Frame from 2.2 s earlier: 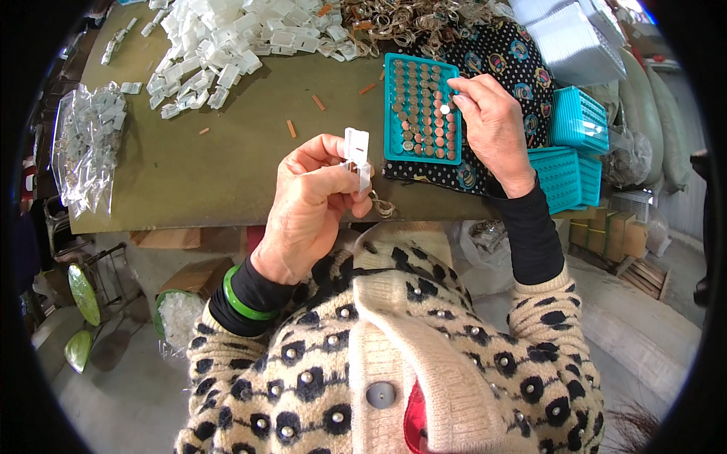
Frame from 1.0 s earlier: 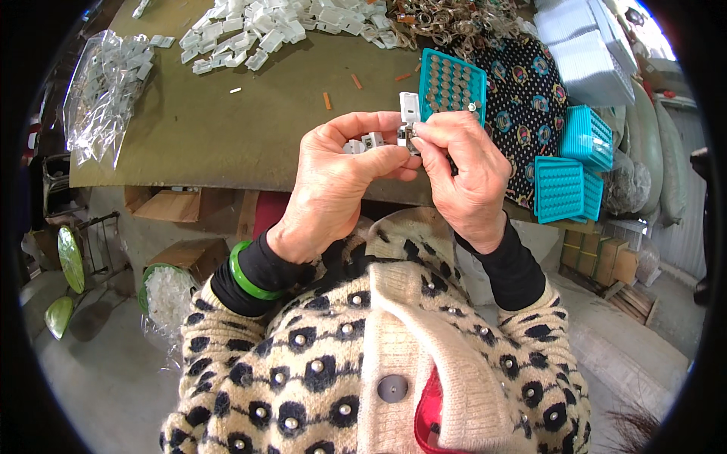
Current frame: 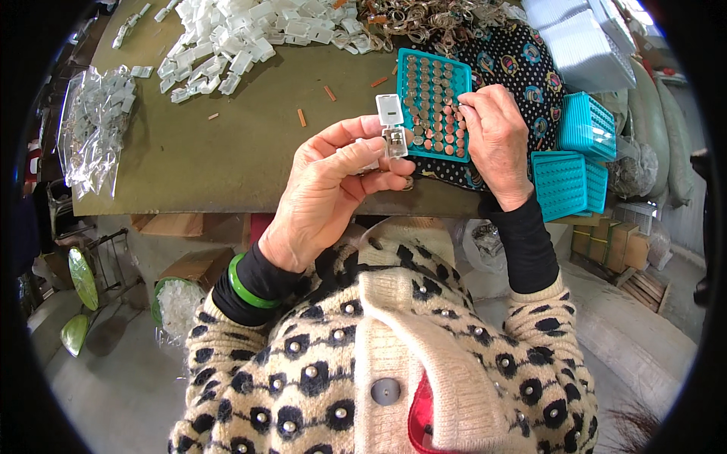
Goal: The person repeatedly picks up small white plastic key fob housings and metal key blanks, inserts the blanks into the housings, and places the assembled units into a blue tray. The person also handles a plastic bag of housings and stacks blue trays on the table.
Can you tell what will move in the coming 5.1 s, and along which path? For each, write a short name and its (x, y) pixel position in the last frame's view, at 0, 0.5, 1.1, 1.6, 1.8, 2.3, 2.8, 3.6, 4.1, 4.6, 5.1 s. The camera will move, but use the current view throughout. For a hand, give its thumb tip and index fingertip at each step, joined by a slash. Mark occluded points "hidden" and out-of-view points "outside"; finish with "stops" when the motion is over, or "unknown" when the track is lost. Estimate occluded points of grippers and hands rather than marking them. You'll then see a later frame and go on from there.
white hinged plastic housing with key ring: (392, 126) (390, 124) (390, 140) (388, 139) (393, 141) (395, 146) (390, 161) (387, 156) (390, 160) (402, 152) (399, 151)
assembled white key fob: (353, 153) (353, 146) (343, 158) (333, 166) (333, 164) (340, 165) (345, 163) (353, 160) (357, 160) (363, 151) hidden
left hand: (374, 139)/(387, 122) (369, 141)/(380, 119) (371, 158)/(375, 140) (369, 163)/(364, 146) (367, 152)/(369, 136) (375, 153)/(370, 136) (367, 145)/(371, 160) (378, 149)/(383, 135) (379, 149)/(388, 143) (382, 141)/(397, 130) (377, 140)/(394, 126)
right hand: (466, 106)/(463, 98) (410, 133)/(416, 125) (392, 162)/(399, 142) (394, 141)/(387, 87) (409, 125)/(406, 102) (401, 134)/(404, 122) (370, 160)/(383, 134) (482, 76)/(478, 63) (491, 79)/(486, 68) (469, 120)/(462, 112) (417, 145)/(421, 140)

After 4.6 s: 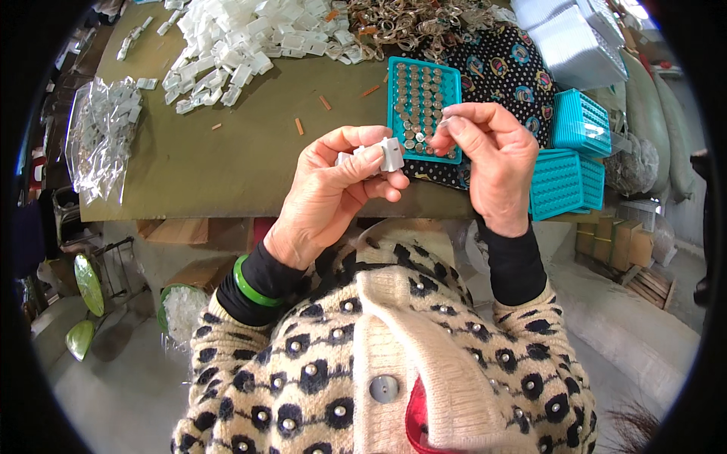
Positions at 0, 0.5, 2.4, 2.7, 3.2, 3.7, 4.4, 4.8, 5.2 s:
small metal insert with key ring: hidden hidden hidden outside (328, 17) (315, 105) (340, 156) (377, 175) (384, 173)
left hand: (371, 144)/(386, 134) (367, 143)/(383, 130) (208, 123)/(207, 113) (283, 134)/(288, 124) (265, 99)/(275, 91) (296, 104)/(300, 83) (323, 155)/(325, 138) (353, 170)/(359, 168) (365, 169)/(369, 177)
right hand: (455, 120)/(447, 113) (405, 146)/(409, 141) (361, 27)/(355, 17) outside (330, 10)/(332, 8) (332, 103)/(302, 85) (358, 157)/(356, 149) (391, 182)/(394, 177) (401, 172)/(401, 170)

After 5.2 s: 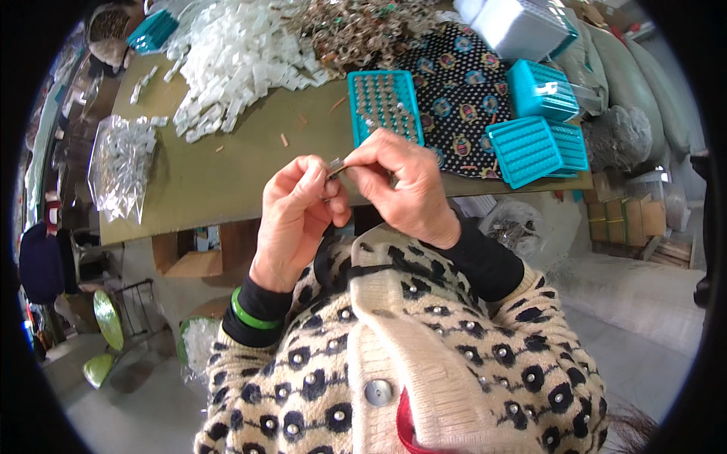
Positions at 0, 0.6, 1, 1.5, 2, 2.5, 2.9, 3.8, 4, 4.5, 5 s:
white hinged plastic housing: (231, 117) (231, 117) (231, 117) (248, 121) (264, 136) (323, 127) (309, 121) (296, 126) (294, 131) (293, 132) (304, 132)
small metal insert with key ring: (335, 169) (333, 184) (307, 168) (308, 162) (306, 150) (319, 121) (326, 126) (306, 136) (313, 143) (311, 144) (321, 144)
left hand: (315, 165)/(322, 174) (308, 171)/(325, 188) (265, 150)/(270, 150) (245, 132)/(235, 123) (260, 146)/(255, 135) (309, 146)/(316, 127) (303, 141)/(305, 120) (300, 140)/(292, 131) (291, 143)/(293, 135) (292, 143)/(278, 124) (302, 144)/(296, 128)
right hand: (355, 169)/(352, 165) (360, 176)/(366, 175) (316, 172)/(315, 163) (315, 164)/(314, 159) (314, 153)/(309, 146) (326, 122)/(325, 117) (334, 127)/(336, 124) (322, 142)/(308, 134) (320, 143)/(322, 135) (321, 153)/(326, 153) (328, 149)/(334, 148)

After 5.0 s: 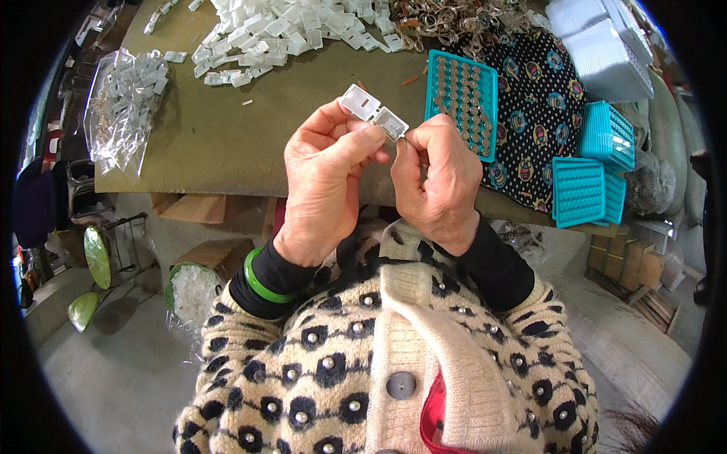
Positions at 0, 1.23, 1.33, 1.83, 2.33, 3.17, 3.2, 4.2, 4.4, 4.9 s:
white hinged plastic housing: (375, 113) (400, 132) (397, 133) (406, 125) (423, 127) (423, 140) (423, 139) (422, 120) (423, 125) (429, 140)
small metal insert with key ring: (395, 135) (394, 150) (391, 149) (398, 143) (416, 144) (413, 154) (414, 153) (419, 139) (421, 143) (423, 154)
left hand: (374, 131)/(366, 107) (397, 154)/(400, 138) (394, 155)/(397, 137) (400, 147)/(406, 128) (416, 154)/(420, 123) (420, 165)/(420, 143) (418, 164)/(417, 145) (404, 139)/(414, 119) (406, 143)/(415, 126) (411, 157)/(420, 138)
right hand: (399, 141)/(410, 145) (488, 111)/(495, 111) (494, 112)/(498, 110) (493, 136)/(486, 122) (492, 132)/(493, 127) (432, 166)/(430, 155) (440, 162)/(437, 151) (438, 137)/(446, 126) (434, 140)/(442, 128) (433, 155)/(441, 135)

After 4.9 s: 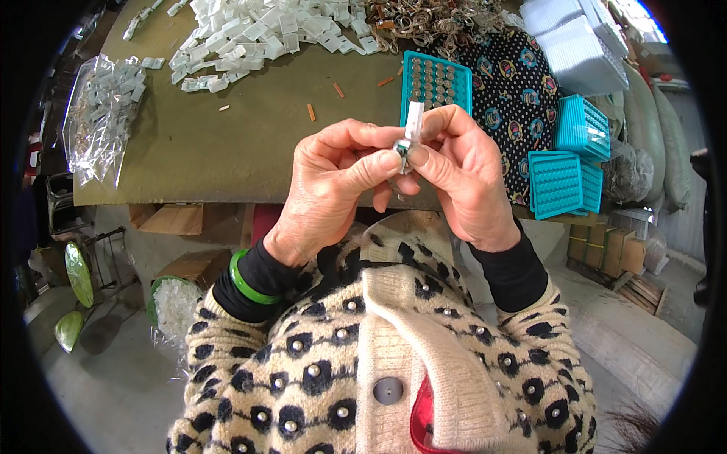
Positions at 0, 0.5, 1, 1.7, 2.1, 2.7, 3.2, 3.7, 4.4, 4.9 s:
white hinged plastic housing: (410, 136) (404, 138) (393, 145) (386, 160) (393, 137) (385, 151) (379, 145) (372, 147) (366, 124) (382, 130)
small metal insert with key ring: (403, 152) (396, 152) (389, 152) hidden hidden hidden hidden hidden hidden hidden
left hand: (391, 155)/(399, 137) (379, 148)/(385, 136) (373, 153)/(376, 135) (373, 138)/(376, 146) (389, 126)/(390, 112) (386, 139)/(388, 123) (374, 142)/(378, 131) (359, 142)/(372, 128) (342, 117)/(365, 93) (361, 120)/(381, 106)
right hand: (413, 152)/(420, 133) (416, 124)/(410, 100) (399, 129)/(401, 117) (378, 162)/(385, 129) (462, 120)/(479, 98) (478, 117)/(484, 100) (465, 106)/(467, 100) (470, 106)/(474, 107) (410, 116)/(416, 111) (395, 128)/(405, 122)

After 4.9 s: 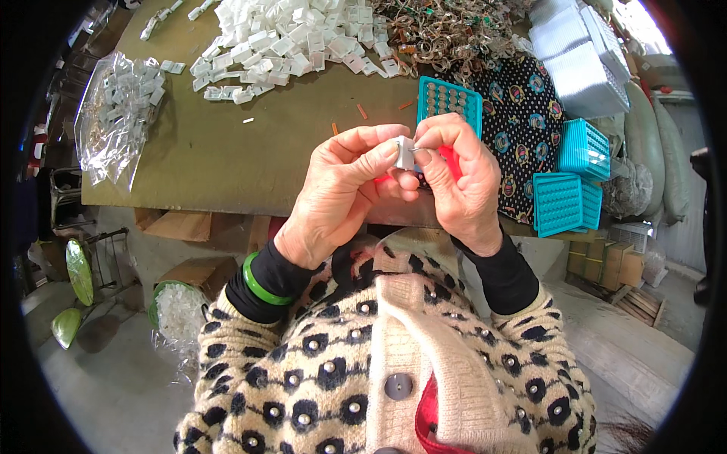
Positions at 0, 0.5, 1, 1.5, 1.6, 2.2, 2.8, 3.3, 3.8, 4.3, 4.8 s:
white hinged plastic housing: (404, 153) (414, 164) (394, 149) (394, 157) (394, 157) (340, 133) (361, 159) (379, 184) (366, 203) hidden hidden
small metal insert with key ring: hidden hidden hidden (447, 11) (492, 0) (410, 86) (398, 130) (404, 149) (395, 169) (386, 158) (379, 170)
left hand: (386, 143)/(403, 130) (406, 155)/(411, 146) (388, 138)/(397, 134) (390, 143)/(402, 139) (392, 144)/(402, 140) (376, 118)/(376, 100) (380, 126)/(384, 126) (384, 140)/(393, 146) (379, 159)/(382, 173) (220, 98)/(220, 86) (220, 113)/(214, 97)
right hand: (415, 152)/(425, 147) (426, 159)/(429, 155) (414, 59)/(411, 55) outside outside (412, 93)/(406, 75) (411, 145)/(414, 123) (414, 158)/(416, 151) (410, 170)/(412, 167) (394, 165)/(392, 158) (388, 174)/(385, 168)

